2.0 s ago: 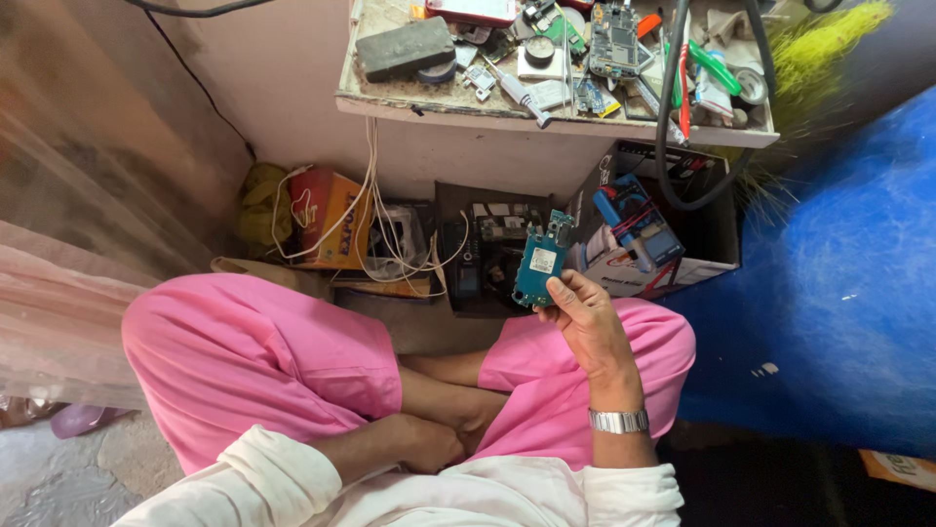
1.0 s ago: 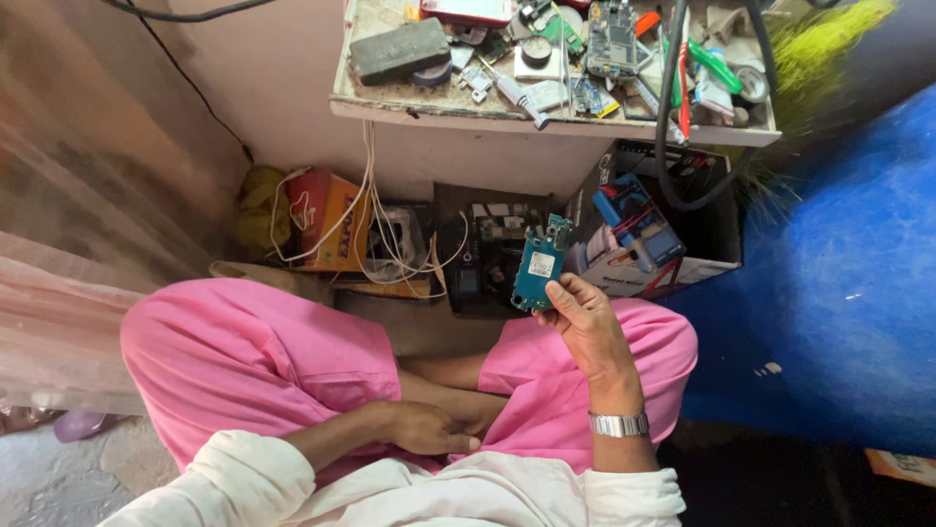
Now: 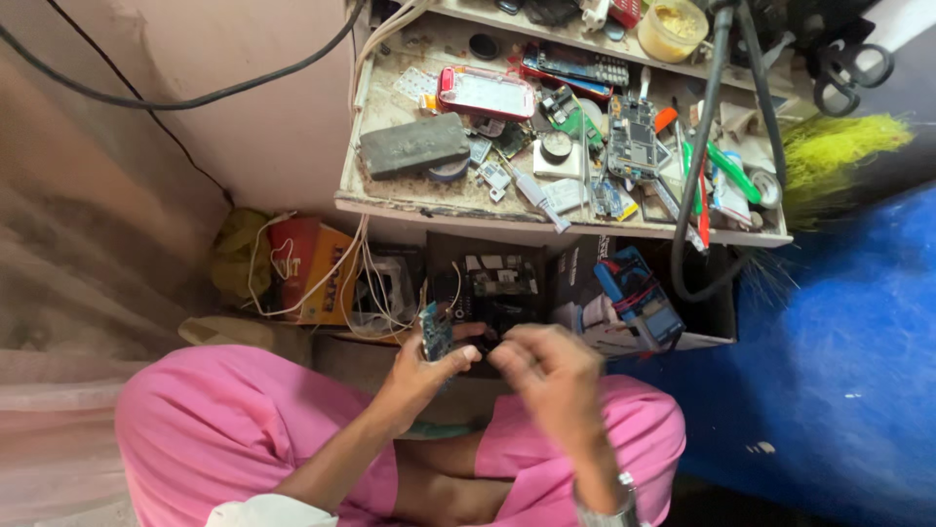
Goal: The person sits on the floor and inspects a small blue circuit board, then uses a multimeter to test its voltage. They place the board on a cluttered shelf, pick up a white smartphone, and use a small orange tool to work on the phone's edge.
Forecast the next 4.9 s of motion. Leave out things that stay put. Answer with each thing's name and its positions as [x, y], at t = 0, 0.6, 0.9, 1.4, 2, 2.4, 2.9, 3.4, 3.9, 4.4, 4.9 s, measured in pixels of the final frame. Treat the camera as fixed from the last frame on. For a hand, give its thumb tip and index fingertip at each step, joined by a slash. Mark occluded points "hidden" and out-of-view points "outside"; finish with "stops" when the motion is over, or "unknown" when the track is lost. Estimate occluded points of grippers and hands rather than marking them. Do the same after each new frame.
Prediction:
small blue circuit board: [436, 331] [438, 338] [440, 338] [439, 345] [444, 354] stops
dark metal phone chassis: [632, 138] [626, 134] [636, 135] [513, 354] [480, 363] stops
left hand: [468, 350]/[453, 314] [453, 344]/[464, 329] [454, 347]/[467, 331] [453, 357]/[463, 340] stops
right hand: [500, 351]/[514, 337] [604, 169]/[663, 164] [642, 133]/[640, 141] [502, 377]/[500, 367] [471, 395]/[480, 376] stops

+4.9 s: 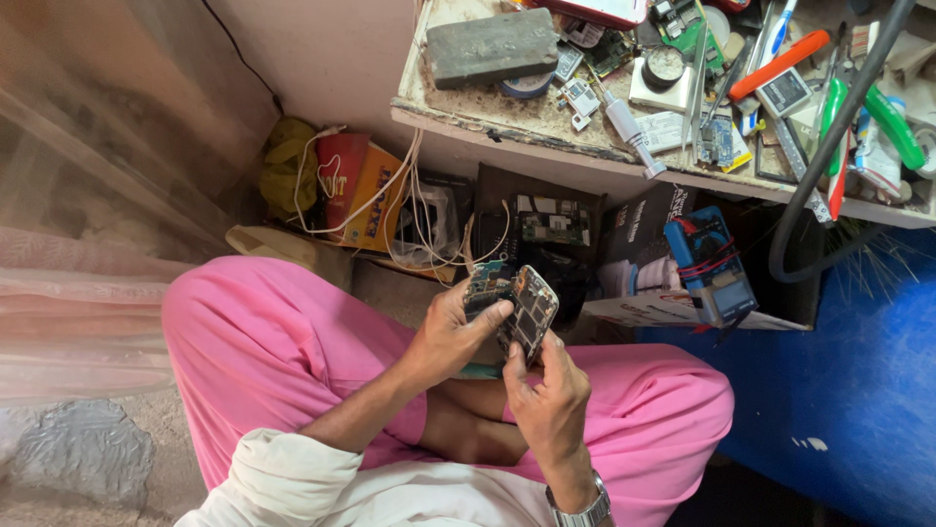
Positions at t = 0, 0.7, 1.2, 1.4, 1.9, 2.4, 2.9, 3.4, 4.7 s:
small blue circuit board: [488, 294] [487, 296] [484, 296] [482, 296] [500, 304] [503, 321] [508, 322] [512, 334] [503, 332]
dark metal phone chassis: [528, 313] [527, 314] [524, 314] [521, 315] [524, 306] [516, 311] [514, 315] [517, 331] [500, 329]
left hand: [506, 307]/[514, 287] [502, 306]/[511, 286] [497, 303]/[509, 289] [495, 302]/[506, 290] [500, 311]/[504, 271] [520, 324]/[478, 253] [506, 306]/[511, 280] [515, 320]/[518, 293] [507, 341]/[506, 262]
right hand: [514, 346]/[528, 329] [513, 347]/[529, 326] [512, 348]/[527, 326] [508, 350]/[526, 326] [503, 336]/[514, 328] [505, 355]/[503, 324] [500, 353]/[507, 316] [540, 320]/[561, 285] [477, 369]/[526, 317]

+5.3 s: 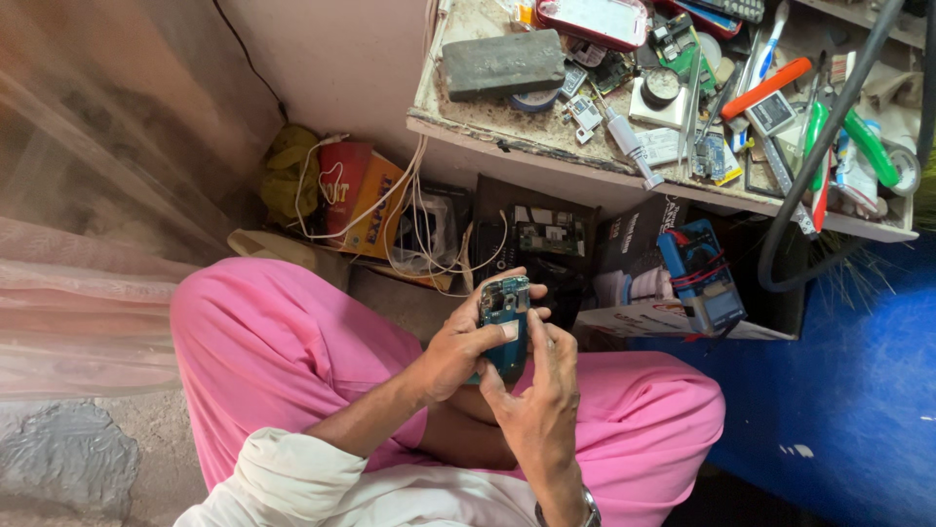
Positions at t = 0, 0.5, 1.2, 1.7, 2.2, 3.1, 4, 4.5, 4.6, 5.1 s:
small blue circuit board: [503, 329] [504, 331] [526, 323] [527, 323] [529, 322] [520, 337] [518, 342] [519, 332] [521, 331] [503, 312]
dark metal phone chassis: [503, 328] [504, 331] [526, 323] [527, 323] [529, 322] [523, 339] [521, 344] [523, 333] [524, 331] [507, 312]
left hand: [510, 331]/[521, 269] [510, 330]/[522, 267] [485, 281]/[506, 272] [500, 300]/[506, 287] [500, 301]/[504, 278] [510, 321]/[520, 276] [505, 329]/[512, 298] [518, 335]/[512, 265] [520, 335]/[525, 282] [510, 316]/[502, 272]
right hand: [481, 362]/[532, 312] [520, 344]/[512, 329] [542, 337]/[535, 321] [545, 337]/[536, 322] [545, 333]/[537, 316] [531, 339]/[506, 337] [534, 347]/[502, 337] [536, 338]/[511, 324] stops

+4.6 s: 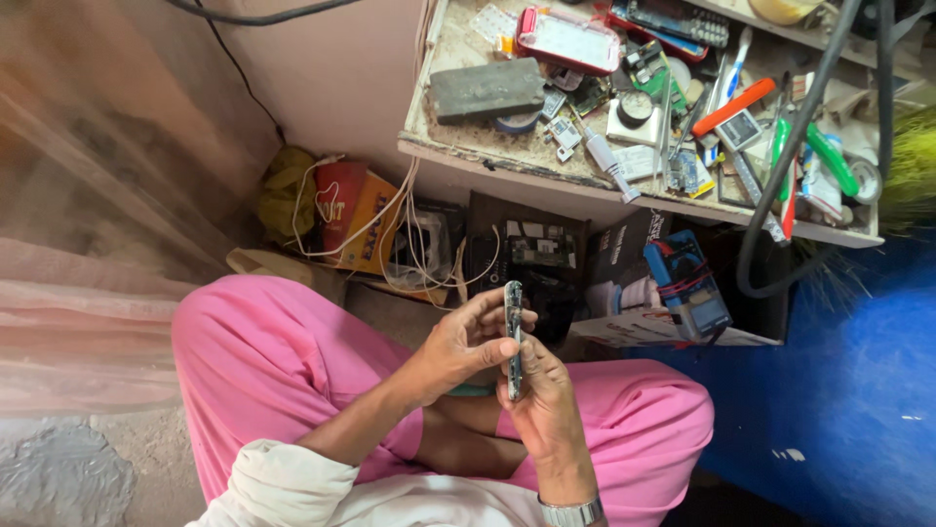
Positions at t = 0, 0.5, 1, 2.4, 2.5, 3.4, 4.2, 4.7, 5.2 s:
small blue circuit board: [513, 340] [496, 322] [601, 188] [520, 158] [518, 161] [517, 149] stops
dark metal phone chassis: [516, 340] [499, 322] [599, 192] [520, 159] [518, 163] [516, 151] stops
blue digital multimeter: [687, 287] [687, 287] [687, 287] [687, 287] [687, 287] [684, 286] [536, 429] [472, 494] [445, 369]
left hand: [512, 343]/[516, 291] [501, 325]/[493, 283] [489, 190]/[457, 90] [449, 170]/[468, 143] [455, 172]/[473, 140] [410, 328]/[434, 291] [496, 398]/[504, 354] [461, 490]/[488, 440] [377, 377]/[368, 307]
right hand: [530, 345]/[506, 334] [527, 341]/[503, 332] [658, 197]/[649, 172] [560, 152]/[572, 154] [559, 148]/[572, 152] [677, 326]/[713, 310] [545, 479]/[596, 416] [514, 443]/[498, 396] [503, 436]/[425, 440]

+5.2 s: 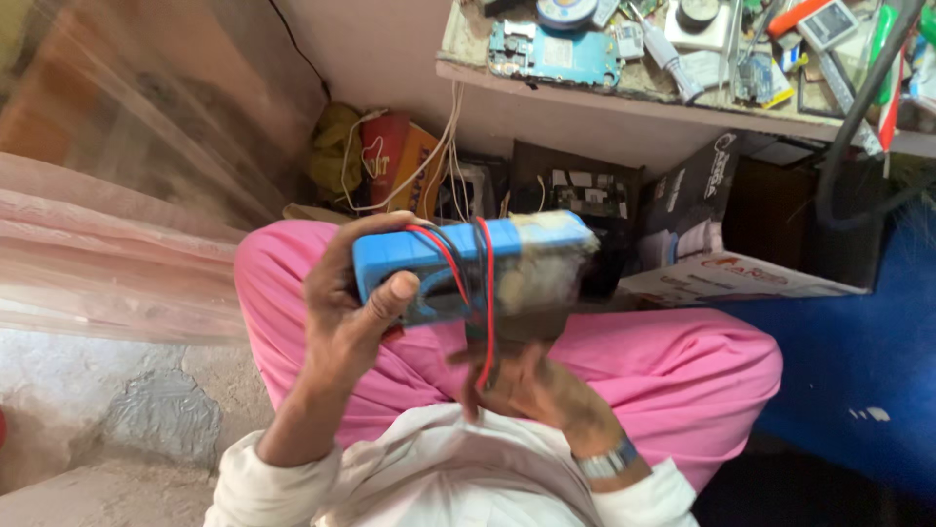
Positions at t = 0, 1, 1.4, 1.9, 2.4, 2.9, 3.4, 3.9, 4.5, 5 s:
blue digital multimeter: [475, 268] [295, 423] [301, 272] [522, 302] [507, 286] [496, 284] [494, 284] [490, 285] stops
left hand: [410, 282]/[401, 224] [191, 418]/[250, 336] [195, 305]/[238, 275] [415, 327]/[444, 310] [475, 289]/[475, 252] [466, 293]/[472, 261] [464, 295]/[472, 263] [463, 293]/[471, 260] stops
right hand: [536, 362]/[458, 368] [770, 301]/[786, 269] [547, 454]/[528, 414] [566, 292]/[552, 264] [541, 281]/[567, 249] [487, 315]/[507, 309] [488, 316]/[496, 302] [487, 316]/[486, 300] [493, 326]/[476, 302] [497, 332]/[476, 306]

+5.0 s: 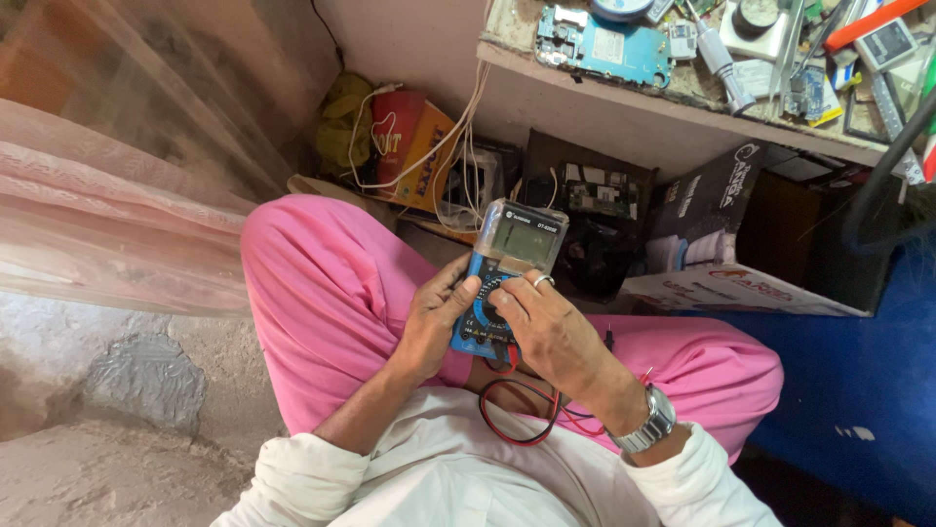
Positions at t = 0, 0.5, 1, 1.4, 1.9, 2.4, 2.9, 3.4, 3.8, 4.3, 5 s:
blue digital multimeter: [507, 281] [277, 259] [272, 262] [277, 255] [278, 264] stops
red test probe with lead: [643, 378] [643, 378] [643, 378] [583, 328] [732, 285] [781, 315] [894, 353] hidden hidden [733, 89] outside
black test probe with lead: [608, 341] [608, 341] [608, 341] [582, 333] [657, 279] [754, 291] [783, 317] [701, 260] [674, 223] [539, 81] outside
left hand: [476, 277]/[489, 250] [230, 282]/[240, 247] [234, 279]/[234, 257] [327, 315]/[311, 297] [486, 287]/[494, 295] [363, 317]/[375, 324] [457, 429]/[431, 410] [594, 344]/[609, 299] [601, 294]/[604, 256] [541, 130]/[542, 109] [553, 91]/[540, 76]
right hand: [512, 324]/[494, 296] [437, 422]/[430, 383] [519, 384]/[534, 354] [552, 356]/[554, 342] [529, 323]/[536, 318] [698, 293]/[702, 286] [772, 334]/[701, 315] [655, 350]/[613, 315] [600, 286]/[615, 258] [650, 157]/[682, 134] [604, 80]/[607, 61]

